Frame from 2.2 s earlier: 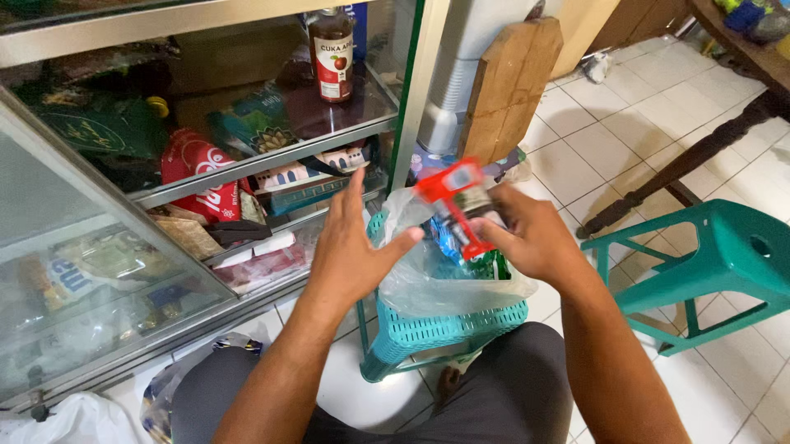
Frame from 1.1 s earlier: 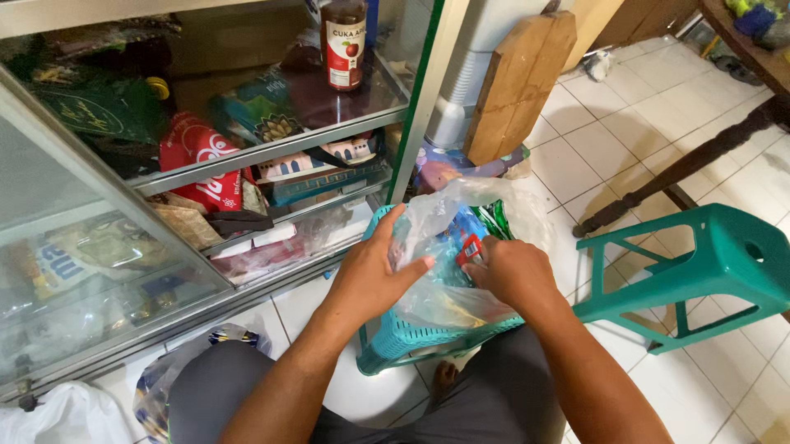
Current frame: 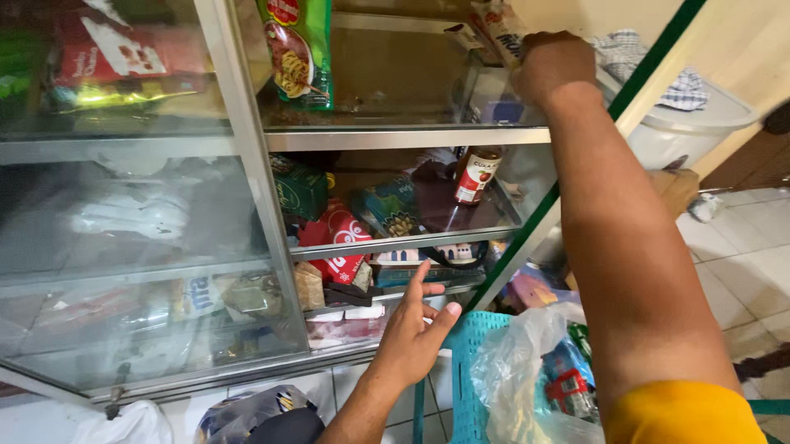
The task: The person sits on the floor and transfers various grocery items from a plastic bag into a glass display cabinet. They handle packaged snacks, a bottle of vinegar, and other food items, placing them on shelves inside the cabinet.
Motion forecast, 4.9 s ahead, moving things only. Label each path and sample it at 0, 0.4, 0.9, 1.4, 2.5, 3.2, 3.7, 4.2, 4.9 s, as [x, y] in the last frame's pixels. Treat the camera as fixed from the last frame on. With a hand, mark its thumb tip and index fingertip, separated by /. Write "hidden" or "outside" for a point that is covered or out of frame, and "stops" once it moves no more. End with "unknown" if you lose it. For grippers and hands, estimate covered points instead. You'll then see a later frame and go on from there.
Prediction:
translucent plastic grocery bag: [537, 376] [537, 376] [537, 376] [537, 376] [595, 380] [569, 379] [572, 380] [581, 378] [511, 397]
long white noodle packet: [500, 35] [528, 92] [653, 212] [652, 399] [566, 377] [559, 360] [559, 350] [556, 344] [545, 372]
left hand: [457, 308]/[425, 263] [460, 296]/[431, 251] [543, 280]/[525, 236] [671, 380]/[634, 327] [522, 381]/[526, 367] [478, 386]/[489, 355] [485, 378]/[480, 344] [510, 366]/[501, 317] [479, 368]/[463, 321]
right hand: [520, 71]/[532, 63] [515, 145]/[546, 83] [696, 301]/[691, 291] [629, 435]/[644, 371] [559, 368]/[572, 347] [558, 376]/[582, 361] [541, 371]/[541, 351] [532, 385]/[543, 357] [482, 179]/[528, 151]

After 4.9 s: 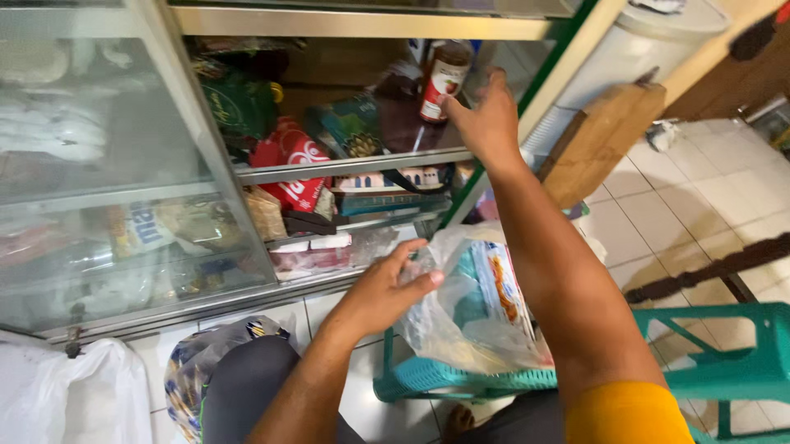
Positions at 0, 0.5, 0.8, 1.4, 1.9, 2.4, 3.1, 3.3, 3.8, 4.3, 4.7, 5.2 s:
translucent plastic grocery bag: [469, 302] [470, 293] [470, 293] [470, 293] [470, 293] [470, 293] [470, 293] [470, 293] [500, 283] [501, 304] [530, 294] [539, 287]
apple vinegar bottle: [442, 84] [378, 73] [365, 78] stops
black and red chips packet: hidden hidden hidden hidden hidden hidden [401, 131] [490, 201] [534, 270] [491, 316] [498, 302] [482, 274]
left hand: [439, 280]/[424, 242] [399, 248]/[404, 225] [382, 231]/[382, 207] [360, 214]/[346, 184] [280, 215]/[253, 179] [289, 216]/[268, 180] [375, 229]/[297, 171] [460, 258]/[398, 164] [462, 279]/[425, 229] [446, 302]/[432, 270] [469, 288]/[468, 251] [459, 274]/[466, 235]
right hand: [442, 97]/[489, 64] [360, 76]/[381, 59] [397, 80]/[399, 62] [381, 94]/[377, 83] [264, 42]/[268, 25] [286, 46]/[285, 31] [458, 139]/[445, 114] [564, 180]/[546, 174] [535, 280]/[533, 264] [508, 320]/[515, 320] [507, 298]/[511, 301] [464, 309]/[464, 261]

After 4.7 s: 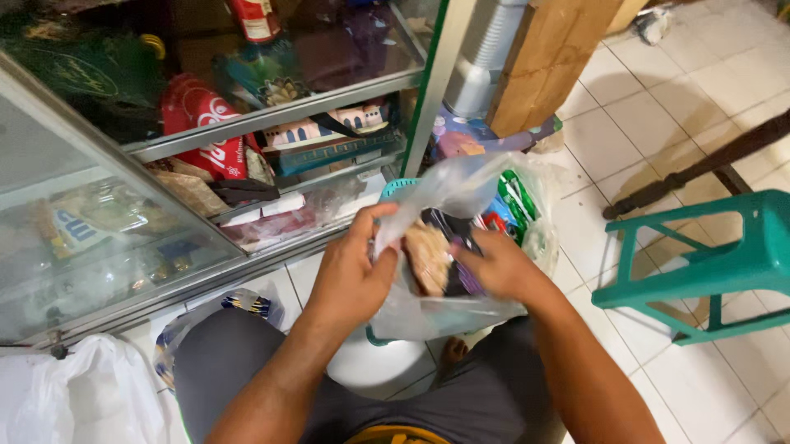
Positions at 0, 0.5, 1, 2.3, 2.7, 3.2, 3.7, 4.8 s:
translucent plastic grocery bag: [463, 247] [473, 237] [481, 240] [409, 259] stops
black and red chips packet: [442, 255] [424, 226] [430, 225] [444, 233] stops
dark green box: [93, 68] [93, 68] [93, 68] [93, 68] [93, 68] [103, 81] [97, 88] [155, 94]
left hand: [390, 250]/[386, 207] [378, 235]/[380, 189] [404, 252]/[378, 189] [219, 164]/[166, 129] [175, 183]/[121, 145] [174, 187]/[116, 147] [186, 195]/[126, 150] [269, 222]/[259, 190]
right hand: [452, 249]/[461, 250] [410, 266]/[406, 214] [412, 269]/[420, 203] [260, 165]/[257, 149] [117, 92]/[115, 46] [96, 106]/[113, 53] [107, 124]/[123, 48] [207, 98]/[214, 42]

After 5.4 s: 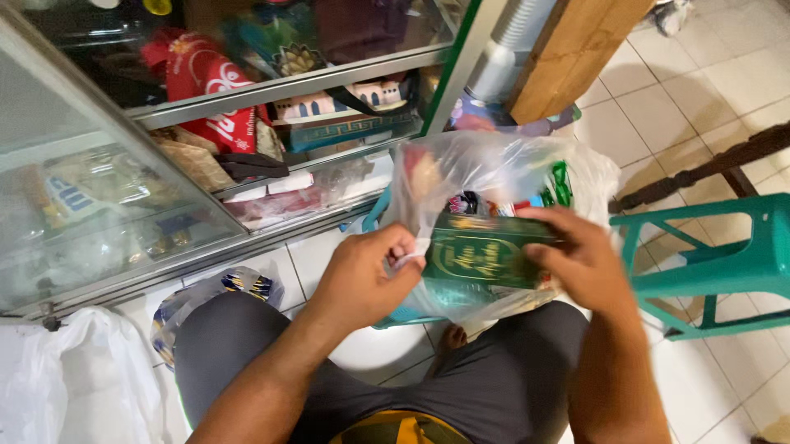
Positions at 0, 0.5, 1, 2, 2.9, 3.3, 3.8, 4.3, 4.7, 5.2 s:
translucent plastic grocery bag: [494, 222] [495, 223] [509, 215] [494, 223] [494, 223] [494, 223] [494, 223] [498, 223] [494, 220] [485, 226]
dark green box: [490, 252] [454, 266] [465, 272] stops
clear pack of brown crackers: hidden hidden hidden hidden hidden outside [415, 133] [509, 235] [456, 197] [441, 207]
left hand: [423, 265]/[410, 257] [418, 262]/[415, 259] [435, 203]/[431, 212] [388, 196]/[392, 197] [78, 105]/[75, 60] [40, 102]/[93, 62] [418, 184]/[410, 132] [413, 217]/[419, 161] [431, 227]/[443, 157] [392, 202]/[383, 131]
right hand: [533, 254]/[523, 220] [458, 297]/[449, 246] [568, 216]/[603, 197] [505, 157]/[492, 134] outside outside [477, 210]/[502, 116] [532, 253]/[545, 191] [454, 200]/[473, 165] [444, 262]/[454, 206]

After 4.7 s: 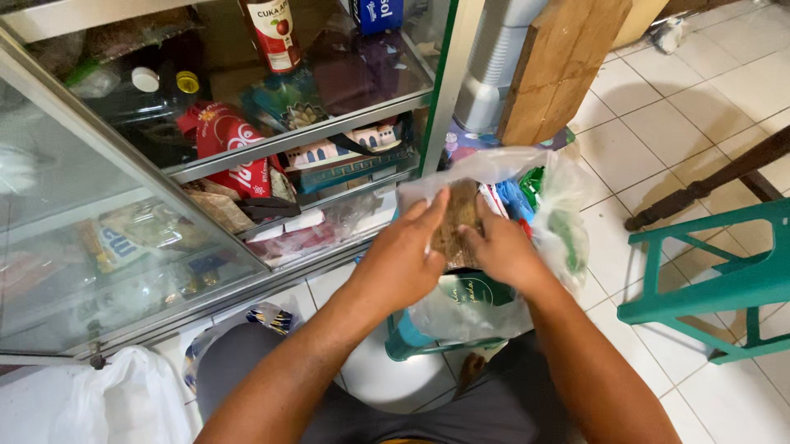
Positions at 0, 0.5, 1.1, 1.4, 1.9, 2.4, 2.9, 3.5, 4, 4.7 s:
translucent plastic grocery bag: [491, 244] [476, 251] [468, 269] [468, 269] [468, 269] [468, 269] [468, 269] [488, 249] [490, 245] [498, 250]
clear pack of brown crackers: [458, 226] [441, 236] [427, 241] [427, 241] [427, 241] [427, 241] [427, 241] [427, 241] hidden hidden
clear pack of brown crackers with blue label: [142, 31] [142, 31] hidden hidden hidden [159, 113] [475, 216] [495, 274] [445, 233] [460, 261]
left hand: [433, 256]/[438, 189] [393, 235]/[380, 172] [229, 107]/[186, 69] [129, 25]/[133, 34] [75, 1]/[87, 4] [172, 150]/[159, 133] [426, 295]/[425, 223] [417, 257]/[408, 201] [421, 247]/[431, 206] [428, 239]/[409, 184]
right hand: [459, 228]/[475, 193] [453, 289]/[458, 234] [435, 260]/[432, 225] [426, 267]/[422, 232] [431, 288]/[426, 263] [439, 286]/[431, 260] [508, 218]/[509, 166] [508, 239]/[495, 231] [424, 256]/[442, 204] [496, 245]/[507, 204]

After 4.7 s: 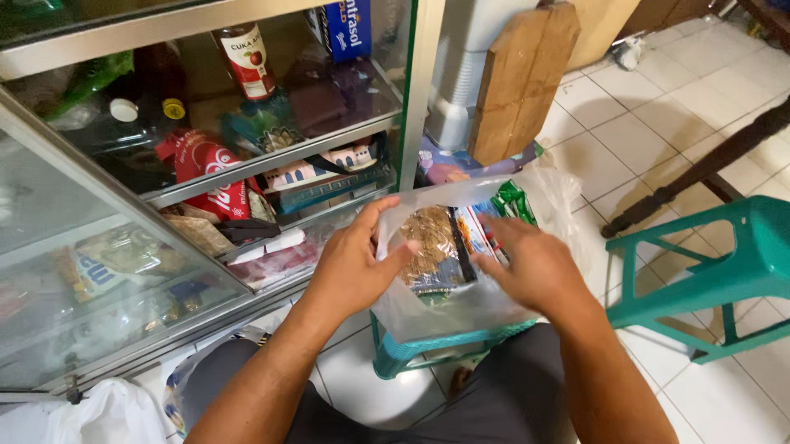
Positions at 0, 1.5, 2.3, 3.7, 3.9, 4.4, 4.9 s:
translucent plastic grocery bag: [475, 253] [479, 258] [479, 258] [490, 262] [482, 256] [487, 265] [487, 265]
small brown and white sachet: hidden outside [468, 242] hidden hidden hidden hidden
left hand: [412, 248]/[393, 198] outside [461, 262]/[464, 228] [415, 266]/[411, 220] [412, 243]/[409, 198] [311, 204]/[292, 173] [170, 95]/[171, 108]
right hand: [478, 252]/[486, 214] [457, 284]/[452, 260] [473, 250]/[476, 230] [504, 243]/[520, 206] [507, 223]/[526, 190] [466, 267]/[467, 257] [462, 280]/[462, 272]

